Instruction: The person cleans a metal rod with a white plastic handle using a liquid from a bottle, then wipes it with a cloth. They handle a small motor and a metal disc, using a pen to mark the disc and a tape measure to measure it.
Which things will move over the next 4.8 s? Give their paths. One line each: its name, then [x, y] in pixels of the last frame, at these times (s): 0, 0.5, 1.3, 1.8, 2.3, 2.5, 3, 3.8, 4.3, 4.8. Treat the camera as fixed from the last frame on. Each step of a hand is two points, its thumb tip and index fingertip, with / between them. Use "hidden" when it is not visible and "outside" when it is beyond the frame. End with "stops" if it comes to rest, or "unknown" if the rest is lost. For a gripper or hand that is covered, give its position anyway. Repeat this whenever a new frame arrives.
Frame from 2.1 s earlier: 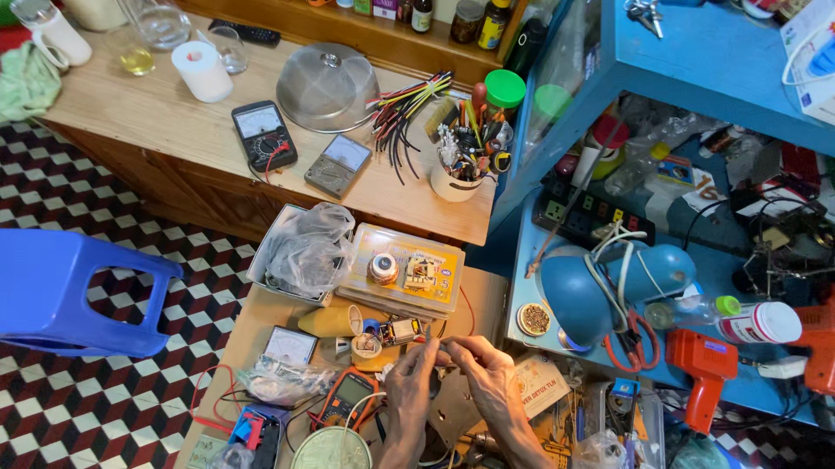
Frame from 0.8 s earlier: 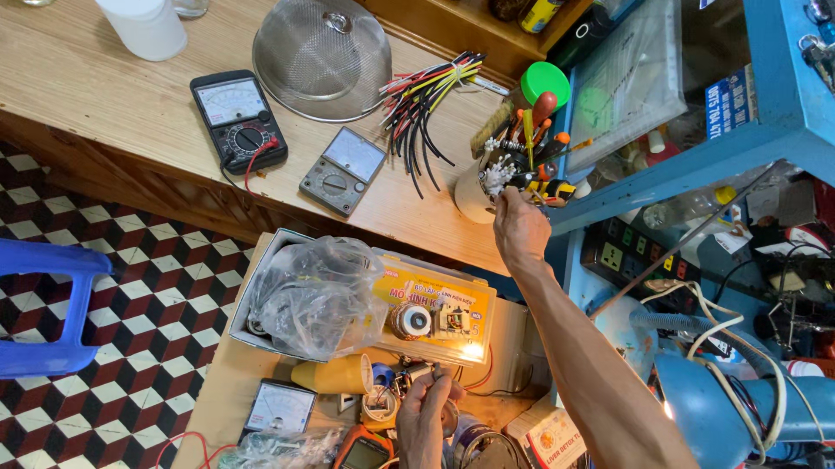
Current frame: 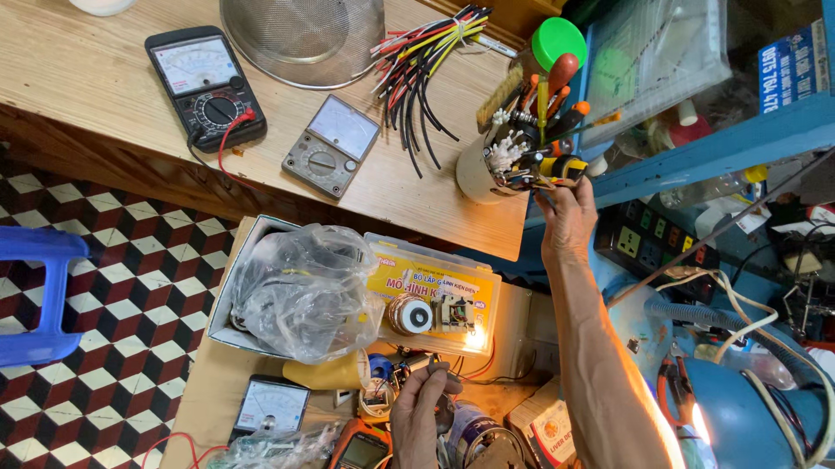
white cup of tools: [501, 164] [474, 158] [492, 151] [478, 208] stops
small round silver motor: [441, 397] [427, 402] [431, 415] outside outside outside outside outside outside outside
left hand: [437, 372]/[448, 368] [424, 375]/[432, 371] [429, 379]/[434, 376] [459, 457]/[462, 445] outside outside outside outside outside outside
right hand: [556, 181]/[562, 162] [463, 204]/[481, 169] [523, 172]/[552, 130] outside outside outside outside outside [593, 462]/[588, 461] [574, 446]/[574, 441]

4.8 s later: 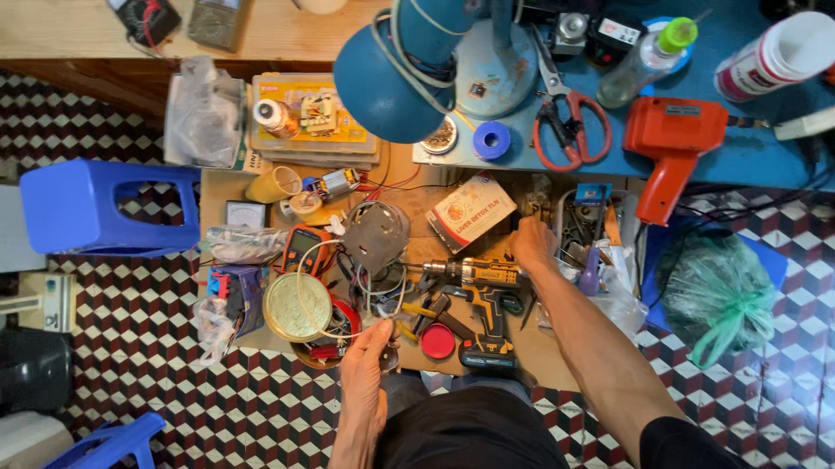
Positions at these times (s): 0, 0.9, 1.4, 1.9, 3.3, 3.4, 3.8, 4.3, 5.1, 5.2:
small round silver motor: [388, 356] [351, 295] [331, 263] [340, 257] [356, 248] [354, 246] [365, 246] [387, 246] [400, 241] [400, 239]
blue and white marker pen: hidden [495, 322] [417, 233] [402, 224] [416, 226] [417, 227] [421, 230] [422, 238] stops
curved metal bracket: hidden hidden [381, 236] [381, 236] hidden hidden hidden [398, 235] [407, 229] [406, 227]
dark gray metal plate: [376, 236] [376, 236] [369, 242] [367, 239] [372, 237] [373, 235] [341, 237] stops
left hand: [381, 325]/[392, 326] [370, 222]/[376, 228] [345, 268]/[347, 244] [355, 261]/[344, 242] [367, 263]/[360, 232] [366, 259]/[360, 229] [374, 258]/[376, 228] [365, 242]/[396, 226] [390, 248]/[401, 218] [389, 245]/[401, 213]
right hand: [510, 227]/[517, 226] [495, 312]/[499, 305] [397, 240]/[415, 227] [389, 233]/[401, 221] [398, 235]/[413, 237] [404, 237]/[417, 241] [411, 245]/[415, 256] [399, 250]/[399, 253] [405, 254]/[404, 254] [406, 250]/[408, 251]

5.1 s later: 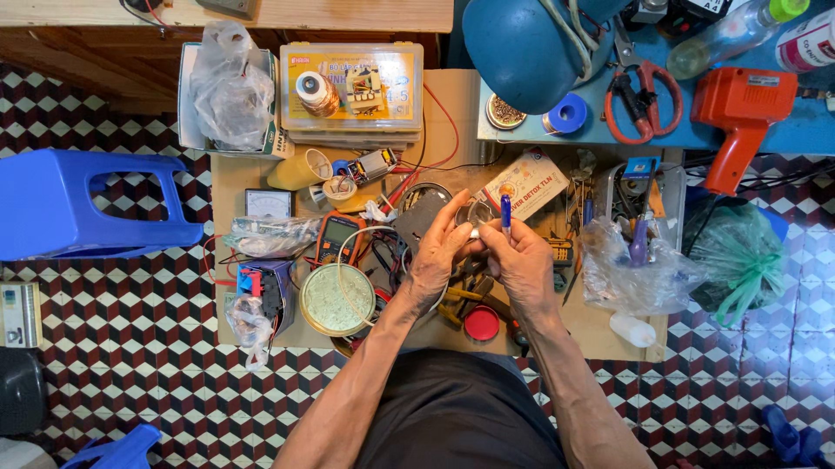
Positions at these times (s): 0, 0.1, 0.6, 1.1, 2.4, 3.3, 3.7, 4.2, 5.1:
blue and white marker pen: [506, 216] [510, 214] [515, 213] [515, 215] [512, 220] [511, 219] [510, 220] [509, 220] [521, 247]
left hand: [466, 226]/[466, 195] [469, 223]/[470, 190] [475, 240]/[472, 191] [466, 236]/[471, 191] [464, 227]/[469, 195] [464, 226]/[468, 194] [463, 227]/[466, 195] [462, 228]/[466, 197] [454, 225]/[456, 197]
right hand: [487, 231]/[482, 232] [490, 227]/[488, 228] [495, 224]/[496, 227] [496, 224]/[496, 228] [493, 232]/[493, 232] [492, 231]/[492, 232] [491, 231]/[490, 233] [490, 231]/[489, 233] [526, 233]/[506, 236]

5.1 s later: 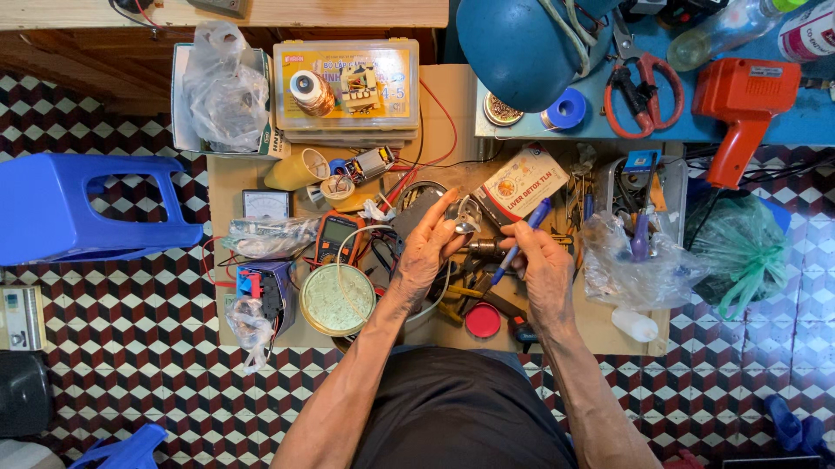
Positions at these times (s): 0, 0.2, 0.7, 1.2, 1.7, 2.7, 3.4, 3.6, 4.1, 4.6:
small round silver motor: [465, 223] [453, 225] [426, 223] [432, 218] [431, 217] [459, 218] [472, 210] stops
blue and white marker pen: [521, 241] [534, 235] [534, 233] [572, 373] [572, 331] [573, 282] [536, 218] [525, 222] [522, 222] [517, 220]
curved metal bracket: [468, 207] [456, 211] [426, 212] [430, 206] [429, 206] [460, 202] [476, 192] stops
left hand: [452, 220]/[453, 192] [439, 225]/[441, 200] [411, 224]/[413, 201] [415, 221]/[419, 197] [415, 219]/[419, 195] [443, 217]/[448, 188] [456, 213]/[460, 182] [455, 215]/[459, 186] stops
right hand: [525, 227]/[505, 231] [544, 223]/[522, 231] [519, 240]/[510, 232] [519, 323]/[510, 298] [504, 357]/[477, 336] [570, 268]/[559, 241] [509, 206]/[513, 191] [497, 211]/[506, 199] [494, 212]/[500, 200] [491, 210]/[497, 198]

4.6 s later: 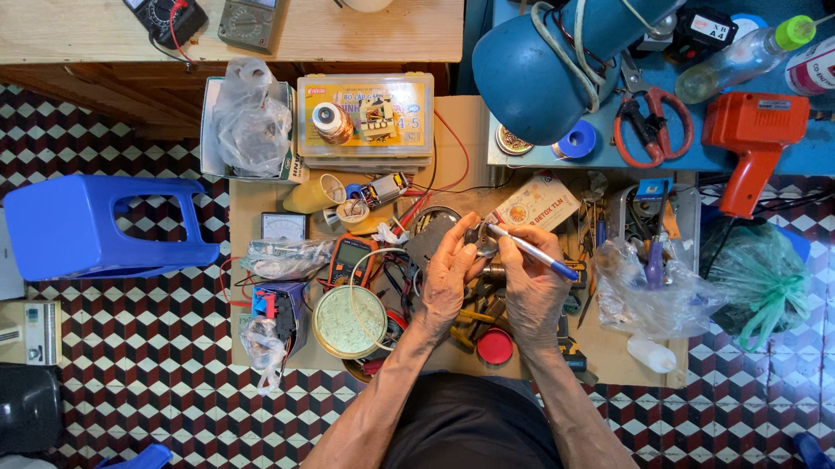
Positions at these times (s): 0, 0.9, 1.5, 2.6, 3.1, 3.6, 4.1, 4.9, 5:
small round silver motor: [485, 241] [480, 245] [477, 246] [475, 245] [479, 251] [488, 267] [463, 265] [436, 252] [432, 252]
blue and white marker pen: [532, 251] [556, 268] [543, 267] [539, 266] [563, 264] [536, 247] [557, 251] [553, 249] [551, 249]
curved metal bracket: [487, 225] [479, 228] [476, 227] [473, 227] [480, 231] [493, 249] [502, 245] [502, 240] [499, 237]
left hand: [470, 246]/[471, 217] [463, 244]/[466, 219] [460, 245]/[461, 216] [459, 244]/[458, 215] [463, 246]/[465, 221] [475, 262]/[484, 239] [445, 258]/[459, 240] [446, 251]/[436, 221] [446, 251]/[430, 221]
right hand: [507, 241]/[512, 230] [526, 257]/[531, 249] [516, 260]/[520, 252] [512, 258]/[515, 248] [533, 247]/[533, 232] [503, 241]/[505, 224] [524, 239]/[532, 222] stops

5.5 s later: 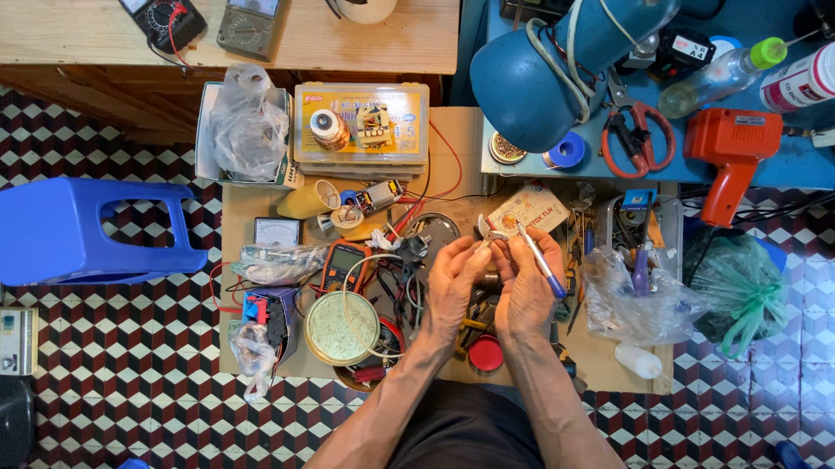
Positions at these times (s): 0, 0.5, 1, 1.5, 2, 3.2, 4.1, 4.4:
blue and white marker pen: [540, 261] [550, 264] [523, 252] [515, 254] [515, 254] [541, 258] [553, 290] [514, 258]
curved metal bracket: [493, 233] [476, 220] [471, 220] [471, 220] [471, 222] [478, 223] [431, 237] [398, 251]
left hand: [477, 252]/[468, 239] [469, 230]/[469, 223] [459, 228]/[464, 229] [459, 230]/[465, 232] [459, 231]/[465, 234] [456, 231]/[476, 227] [413, 245]/[429, 239] [385, 259]/[396, 252]
right hand: [518, 240]/[528, 231] [525, 247]/[528, 234] [506, 241]/[509, 232] [495, 244]/[500, 234] [495, 244]/[498, 235] [526, 246]/[526, 234] [550, 276]/[528, 268] [498, 247]/[495, 234]

